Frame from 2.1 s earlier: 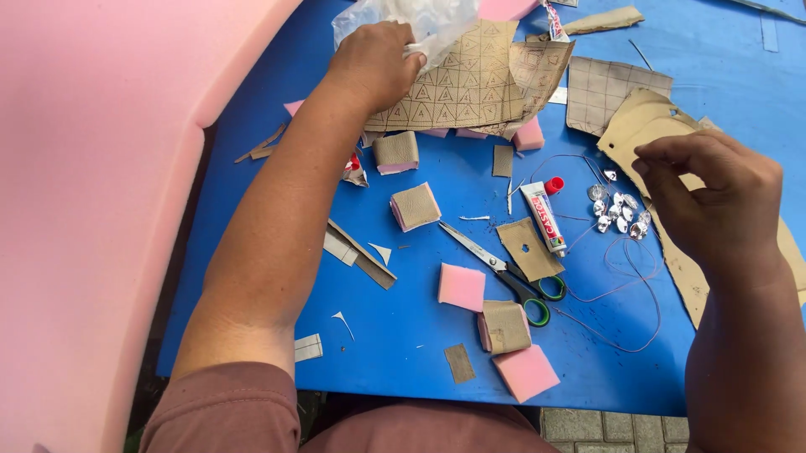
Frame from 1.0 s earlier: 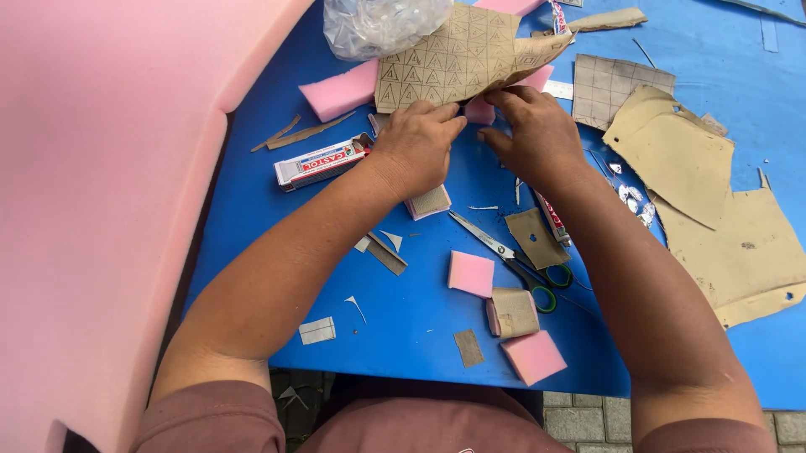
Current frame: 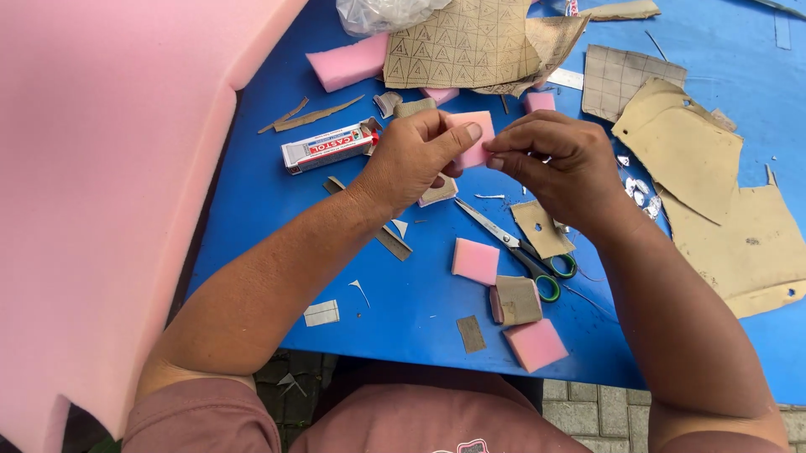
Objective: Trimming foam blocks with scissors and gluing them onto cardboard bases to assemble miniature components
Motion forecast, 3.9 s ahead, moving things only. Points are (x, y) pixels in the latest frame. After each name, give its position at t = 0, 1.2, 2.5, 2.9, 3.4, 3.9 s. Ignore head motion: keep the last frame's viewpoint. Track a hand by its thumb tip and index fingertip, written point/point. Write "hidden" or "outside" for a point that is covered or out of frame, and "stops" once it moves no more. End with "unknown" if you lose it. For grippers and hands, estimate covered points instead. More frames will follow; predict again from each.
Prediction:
plain pink foam block: (470, 138) (450, 170) hidden (430, 236) stops
pink foam block wrapped in tan backing: (515, 301) (516, 293) (512, 234) (488, 245) (451, 209) (430, 180)
small tan backing flap: hidden hidden hidden (527, 241) (492, 198) (470, 162)
left hand: (469, 118)/(471, 131) (448, 164)/(452, 150) (504, 246)/(505, 217) (500, 254)/(504, 228) (469, 207)/(472, 187) (441, 181)/(441, 149)
right hand: (494, 154)/(493, 134) (515, 318)/(505, 266) (523, 264)/(540, 210) (533, 248)/(545, 229) (561, 255)/(560, 248) (534, 285)/(561, 284)

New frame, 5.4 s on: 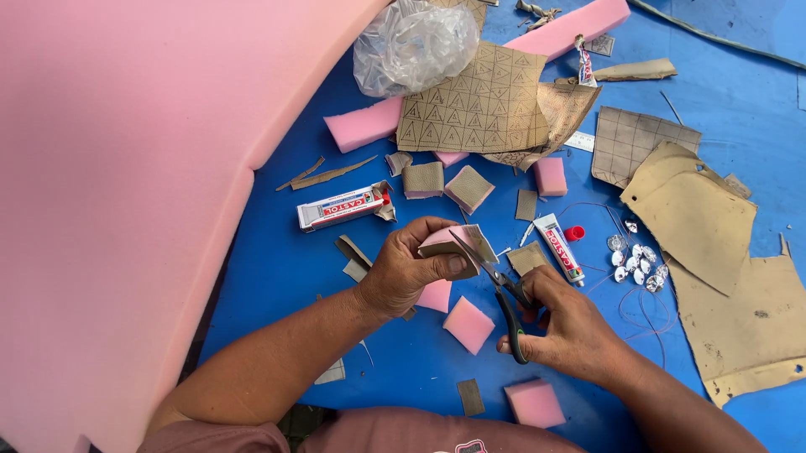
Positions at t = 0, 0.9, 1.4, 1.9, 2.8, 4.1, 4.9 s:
pink foam block wrapped in tan backing: (448, 252) (448, 256) (451, 261) (450, 262) (455, 268) (454, 273) (457, 277)
small tan backing flap: (481, 243) (484, 241) (490, 246) (487, 248) (495, 254) (500, 253) (492, 253)
left hand: (464, 267)/(463, 232) (464, 264)/(460, 233) (468, 268)/(467, 240) (468, 268)/(469, 244) (472, 274)/(473, 253) (470, 276)/(476, 254) (471, 284)/(477, 261)
right hand: (499, 346)/(525, 314) (498, 342)/(525, 326) (495, 343)/(518, 324) (491, 343)/(519, 326) (491, 347)/(509, 334) (494, 344)/(511, 333) (496, 349)/(502, 339)

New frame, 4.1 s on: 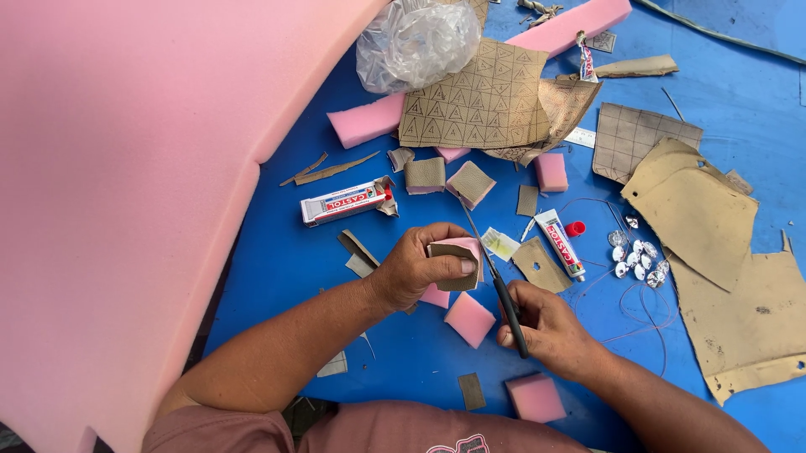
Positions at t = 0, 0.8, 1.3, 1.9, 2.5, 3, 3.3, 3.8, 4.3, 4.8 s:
pink foam block wrapped in tan backing: (455, 263) (457, 267) (453, 267) (453, 268) (464, 280) (504, 315) (501, 307) (503, 284) (506, 284) (494, 298)
black and green scissors: (496, 277) (497, 281) (494, 280) (496, 283) (510, 256) (575, 255) (578, 277) (586, 291) (605, 276) (568, 289)
small tan backing flap: (500, 244) (492, 244) (488, 245) (479, 265) (486, 237) stops
left hand: (470, 266)/(476, 245) (471, 273)/(477, 251) (471, 276)/(475, 252) (465, 274)/(473, 250) (475, 296)/(484, 269) (514, 332)/(523, 347) (501, 331)/(505, 268) (498, 306)/(498, 267) (500, 306)/(500, 263) (483, 303)/(506, 286)
right hand: (494, 333)/(511, 323) (496, 337)/(502, 328) (490, 335)/(504, 336) (501, 340)/(498, 332) (517, 303)/(511, 322) (527, 308)/(514, 277) (519, 311)/(527, 279) (514, 301)/(531, 278) (519, 296)/(539, 275) (504, 318)/(517, 281)

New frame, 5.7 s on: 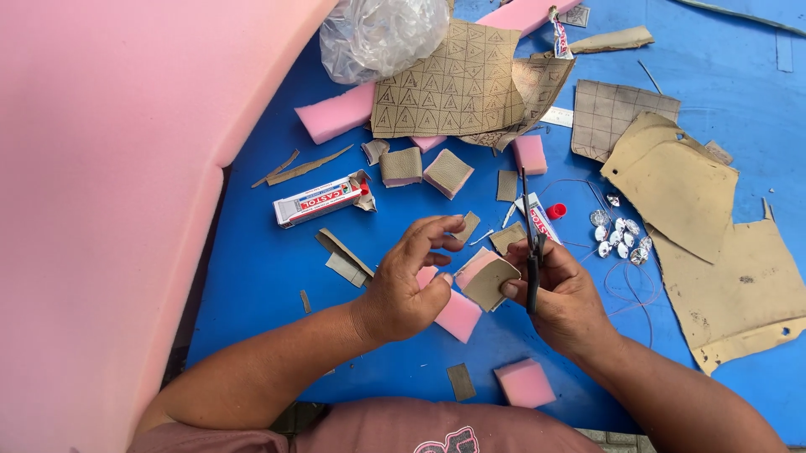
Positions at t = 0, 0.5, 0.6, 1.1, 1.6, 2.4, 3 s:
pink foam block wrapped in tan backing: (486, 278) (445, 260) (429, 246) (417, 239) (427, 255) (428, 261) (410, 196)
black and green scissors: (533, 252) (529, 265) (523, 263) (496, 279) (489, 281) (488, 282) (501, 257)
left hand: (451, 281)/(470, 235) (453, 276)/(457, 243) (449, 268)/(450, 235) (438, 260)/(438, 231) (448, 280)/(447, 252) (448, 286)/(448, 260) (418, 216)/(407, 181)
right hand: (503, 285)/(516, 249) (497, 324)/(489, 292) (494, 331)/(492, 304) (499, 340)/(518, 313) (492, 344)/(517, 310) (495, 345)/(519, 313) (509, 312)/(536, 281)

